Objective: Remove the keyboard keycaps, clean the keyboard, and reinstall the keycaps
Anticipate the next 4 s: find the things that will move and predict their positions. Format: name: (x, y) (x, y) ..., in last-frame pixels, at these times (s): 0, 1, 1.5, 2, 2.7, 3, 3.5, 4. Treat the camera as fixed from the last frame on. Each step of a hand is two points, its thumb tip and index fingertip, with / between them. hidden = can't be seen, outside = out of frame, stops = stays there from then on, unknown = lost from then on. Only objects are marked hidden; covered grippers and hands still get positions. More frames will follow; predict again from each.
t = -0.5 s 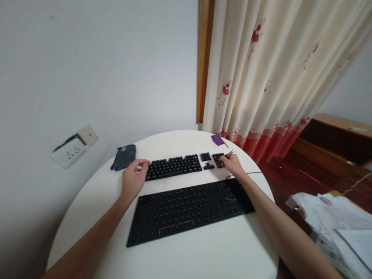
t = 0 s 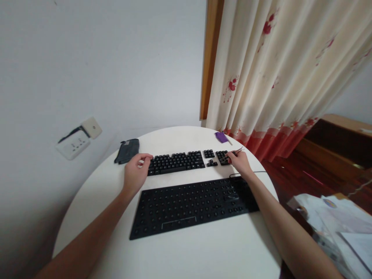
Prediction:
wire keycap puller with black handle: (235, 153) (240, 146) (235, 143) (232, 142) stops
dark gray and yellow cleaning cloth: (128, 150) (128, 150) (128, 150) (128, 150) (128, 150) (127, 154) (118, 157) (136, 161)
left hand: (149, 158)/(152, 157) (151, 160)/(153, 160) (151, 160)/(152, 161) (150, 161)/(152, 161) (130, 162)/(129, 154) (133, 164)/(126, 164) (112, 166)/(108, 166) (109, 153)/(114, 149)
right hand: (229, 153)/(226, 156) (240, 149)/(235, 146) (239, 145)/(232, 141) unknown

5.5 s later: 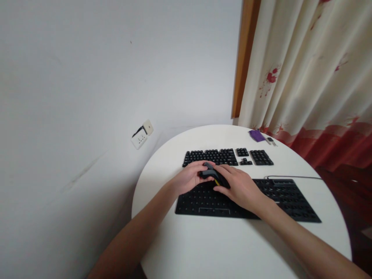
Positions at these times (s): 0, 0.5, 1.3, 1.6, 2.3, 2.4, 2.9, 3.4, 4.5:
dark gray and yellow cleaning cloth: (214, 175) (229, 161) (229, 162) (224, 169) (209, 177) (204, 180) (209, 185) (205, 196) (204, 226)
black keyboard base without keycaps: (239, 205) (239, 205) (255, 204) (257, 206) (261, 204) (260, 204) (264, 199) (260, 202) (260, 202)
left hand: (210, 170)/(215, 166) (186, 173)/(180, 177) (199, 188)/(194, 187) stops
right hand: (216, 187)/(210, 166) (232, 167)/(228, 156) (234, 168)/(226, 153) (232, 175)/(219, 163) (216, 184)/(206, 174) (213, 187)/(202, 178) (220, 187)/(207, 179) (217, 202)/(204, 195) (217, 230)/(200, 229)

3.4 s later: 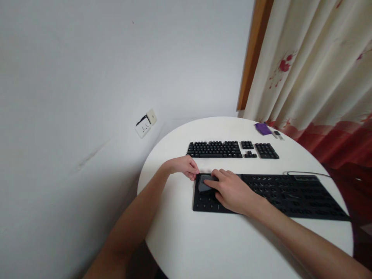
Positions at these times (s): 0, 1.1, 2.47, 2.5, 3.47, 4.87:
dark gray and yellow cleaning cloth: (209, 184) (208, 212) (234, 179) (233, 176) hidden (221, 177)
black keyboard base without keycaps: (264, 193) (265, 193) (266, 202) (266, 201) (266, 209) (268, 187)
right hand: (220, 191)/(207, 184) (219, 217)/(203, 215) (245, 188)/(227, 185) (244, 186)/(226, 182) unknown

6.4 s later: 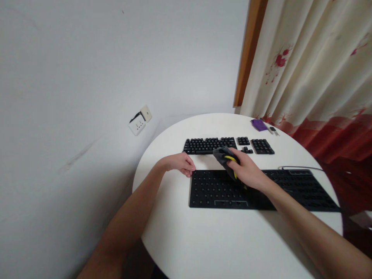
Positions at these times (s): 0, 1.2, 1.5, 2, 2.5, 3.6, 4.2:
dark gray and yellow cleaning cloth: (228, 161) (234, 190) (235, 192) (232, 194) (232, 194) (247, 220) (213, 213)
black keyboard base without keycaps: (256, 195) (262, 181) (261, 181) (261, 182) (261, 181) (260, 180) (259, 190)
right hand: (229, 162)/(221, 154) (226, 170)/(217, 157) (223, 171)/(220, 168) (220, 172)/(215, 168) (219, 171)/(213, 169) (221, 197)/(215, 199) (202, 186)/(197, 184)

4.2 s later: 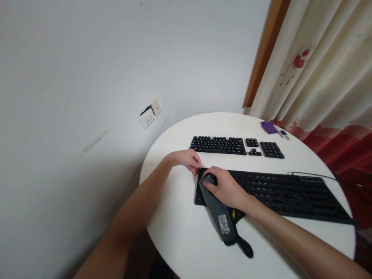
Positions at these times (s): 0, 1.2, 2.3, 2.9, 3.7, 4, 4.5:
dark gray and yellow cleaning cloth: (219, 212) (251, 235) (229, 209) (264, 224) (242, 203) (262, 212) (259, 202)
black keyboard base without keycaps: (267, 194) (267, 191) (268, 192) (269, 181) (266, 202) (272, 201) (274, 198)
right hand: (209, 183)/(204, 181) (220, 216)/(214, 215) (218, 182)/(214, 182) (231, 200)/(227, 199) (227, 175)/(223, 176) (234, 191)/(229, 191) (238, 184)/(232, 184)

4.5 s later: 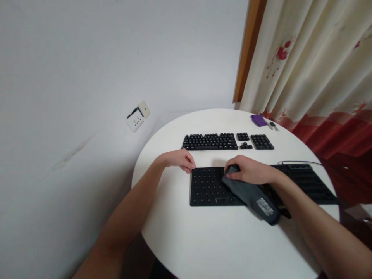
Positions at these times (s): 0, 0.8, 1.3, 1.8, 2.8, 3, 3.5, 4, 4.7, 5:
dark gray and yellow cleaning cloth: (251, 195) (245, 209) (247, 207) (246, 207) (246, 180) (245, 187) (248, 183) (250, 178) (254, 182) (247, 179)
black keyboard base without keycaps: (265, 188) (261, 174) (261, 173) (260, 172) (263, 185) (262, 188) (249, 193) (252, 190) stops
right hand: (230, 179)/(225, 180) (222, 194)/(216, 194) (223, 193)/(217, 193) (224, 194)/(217, 194) (230, 158)/(228, 157) (226, 170)/(224, 166) (229, 167)/(222, 155) (234, 168)/(224, 165) (235, 170)/(226, 169) (230, 171)/(223, 169)

